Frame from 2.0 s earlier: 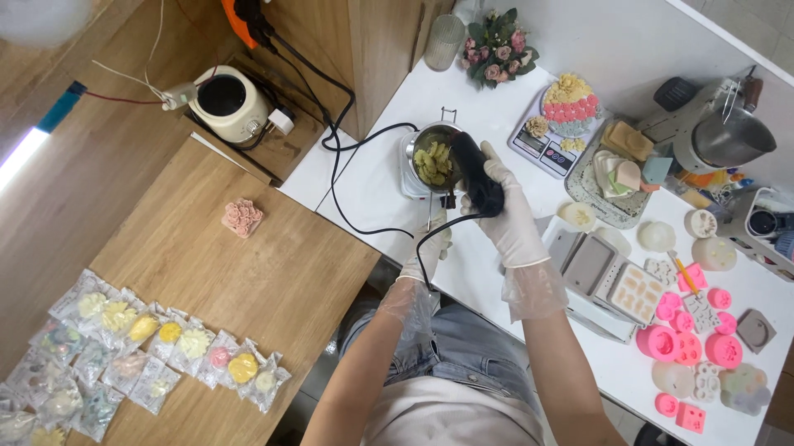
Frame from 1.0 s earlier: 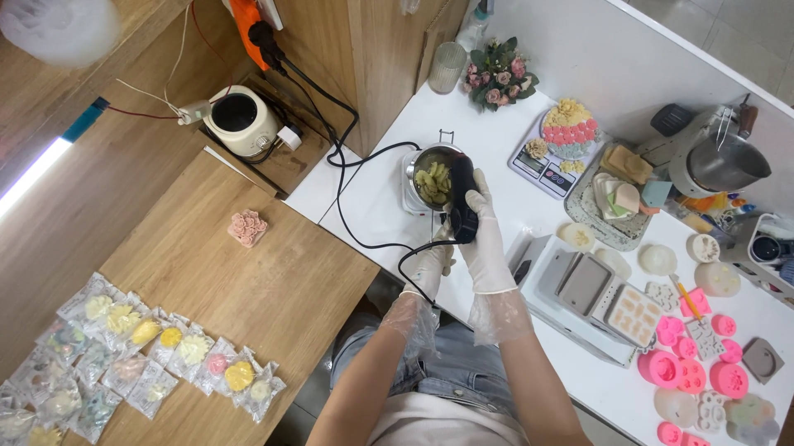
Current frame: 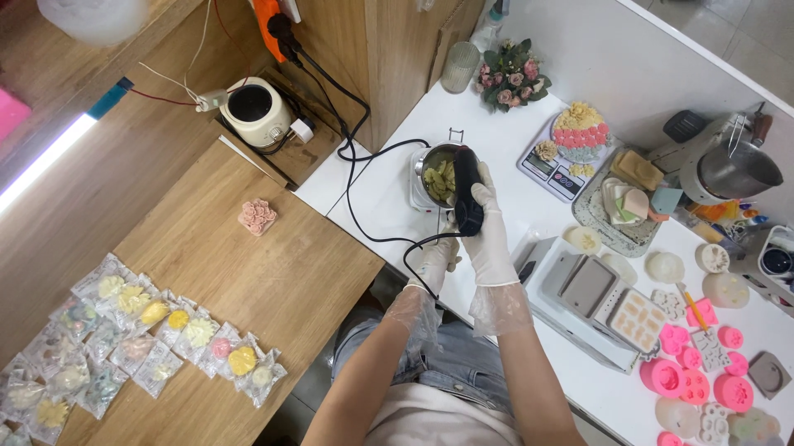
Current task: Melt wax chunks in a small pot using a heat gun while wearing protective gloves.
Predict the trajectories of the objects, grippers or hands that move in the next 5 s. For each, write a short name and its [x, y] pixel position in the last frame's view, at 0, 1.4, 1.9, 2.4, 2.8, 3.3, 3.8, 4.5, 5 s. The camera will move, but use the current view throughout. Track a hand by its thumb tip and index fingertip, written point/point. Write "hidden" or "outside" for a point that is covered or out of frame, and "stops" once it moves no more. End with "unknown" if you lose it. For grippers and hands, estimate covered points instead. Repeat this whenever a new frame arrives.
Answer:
black heat gun with red nozzle: [468, 193] [461, 192] [461, 192] [459, 189] [472, 212] [490, 220] [491, 222] [486, 226] [496, 214]
small steel melting pot with wire handle: [448, 176] [454, 169] [450, 169] [451, 169] [457, 187] [452, 195] [451, 198] [463, 193] [464, 190]
left hand: [452, 233]/[452, 249] [450, 231]/[461, 228] [441, 242]/[445, 235] [477, 245]/[480, 256] [468, 238]/[473, 251] [452, 239]/[460, 263] [451, 243]/[460, 267] [459, 243]/[463, 258] [455, 238]/[457, 259]
right hand: [475, 189]/[477, 163] [469, 189]/[476, 164] [471, 190]/[477, 163] [473, 189]/[473, 162] [483, 205]/[476, 184] [506, 213]/[491, 200] [510, 218]/[494, 207] [502, 218]/[489, 197] [513, 210]/[497, 187]

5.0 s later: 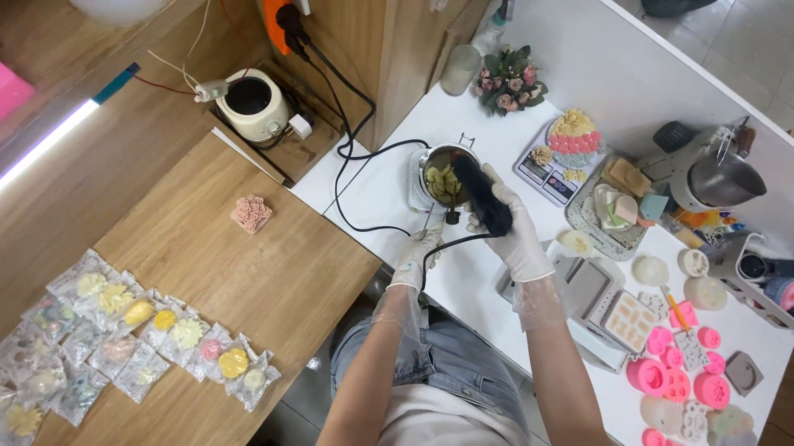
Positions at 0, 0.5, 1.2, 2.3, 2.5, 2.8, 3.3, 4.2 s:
black heat gun with red nozzle: [481, 195] [496, 191] [497, 195] [499, 193] [498, 194] [497, 194] [504, 194] [508, 200]
small steel melting pot with wire handle: [449, 176] [463, 177] [463, 179] [467, 182] [467, 181] [462, 180] [465, 182] [456, 186]
left hand: [440, 224]/[441, 245] [442, 224]/[439, 238] [435, 218]/[419, 228] [409, 211]/[413, 217] [410, 209]/[407, 215] [405, 206]/[394, 206] [402, 189]/[392, 193] [398, 151]/[387, 157]
right hand: [498, 188]/[482, 168] [514, 184]/[493, 165] [520, 183]/[492, 165] [524, 183]/[500, 171] [522, 182]/[498, 171] [521, 182]/[498, 172] [530, 183]/[502, 173] [538, 188]/[501, 179]

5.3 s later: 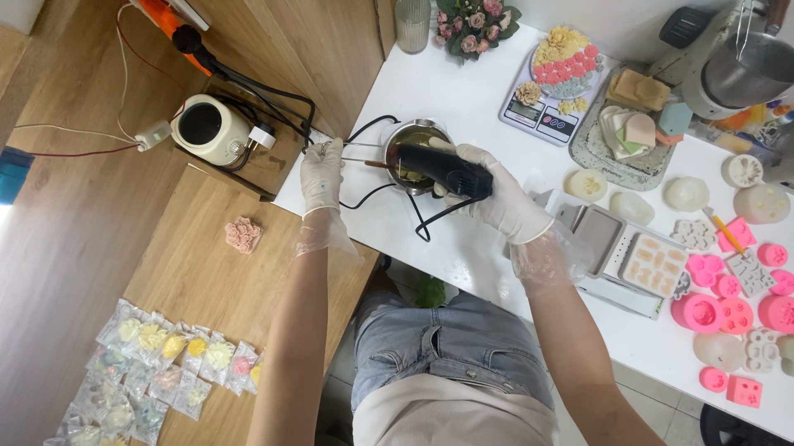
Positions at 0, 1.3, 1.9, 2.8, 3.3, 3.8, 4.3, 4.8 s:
black heat gun with red nozzle: [443, 170] [452, 173] [448, 169] [472, 173] [484, 176] [477, 158] [462, 147] [446, 147]
small steel melting pot with wire handle: [418, 156] [416, 155] [422, 153] [425, 156] [421, 151] [437, 147] [435, 137] [422, 134]
left hand: [340, 140]/[336, 150] [327, 144]/[337, 153] [327, 165]/[336, 155] [406, 208]/[407, 232] [455, 204]/[468, 220] [478, 195]/[494, 200] [476, 185]/[494, 191] [464, 179]/[484, 183]
right hand: [466, 150]/[438, 147] [476, 145]/[437, 149] [475, 147]/[441, 139] [498, 152]/[469, 144] [505, 155]/[480, 146] [493, 134]/[471, 132] [472, 122]/[449, 130] [458, 122]/[436, 130]

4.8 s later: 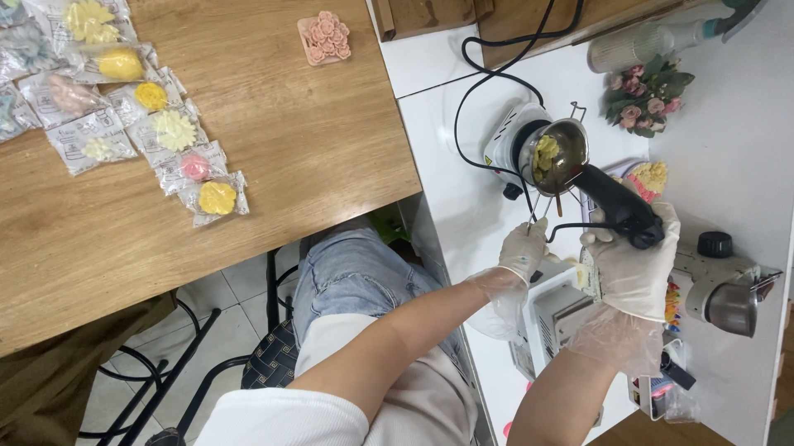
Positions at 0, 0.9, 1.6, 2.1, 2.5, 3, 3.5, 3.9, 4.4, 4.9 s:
black heat gun with red nozzle: [618, 204] [625, 208] [628, 217] [641, 220] [640, 223] [640, 221] [639, 214] [634, 209] [634, 210] [628, 226]
right hand: [663, 206]/[624, 186] [670, 209]/[634, 205] [676, 219]/[644, 216] [690, 216]/[659, 213] [690, 222]/[659, 220] [695, 220]/[653, 216] [690, 212]/[658, 217] [684, 204]/[639, 200] [675, 210]/[639, 209] [676, 229]/[635, 213]

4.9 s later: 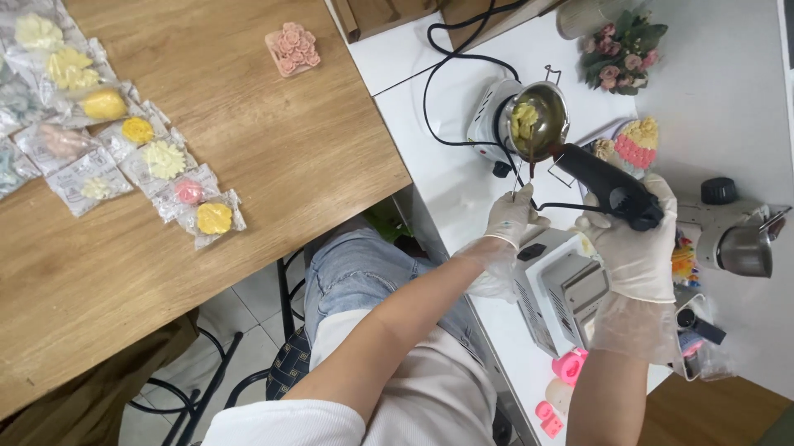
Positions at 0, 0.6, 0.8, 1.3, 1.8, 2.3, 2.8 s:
black heat gun with red nozzle: [607, 185] [580, 216] [572, 234] [607, 307] [583, 294] [385, 177] [271, 152]
small steel melting pot with wire handle: [537, 121] [518, 119] [518, 116] [543, 128] stops
left hand: [528, 185]/[531, 201] [501, 181]/[497, 197] [496, 177]/[492, 193] [516, 182]/[500, 197] [468, 168]/[431, 166] [373, 137]/[386, 156] [293, 134]/[276, 141]
right hand: [652, 180]/[612, 171] [620, 236]/[591, 198] [604, 262]/[588, 219] [661, 352]/[613, 277] [628, 352]/[582, 261] [375, 232]/[408, 148] [415, 215]/[414, 173]

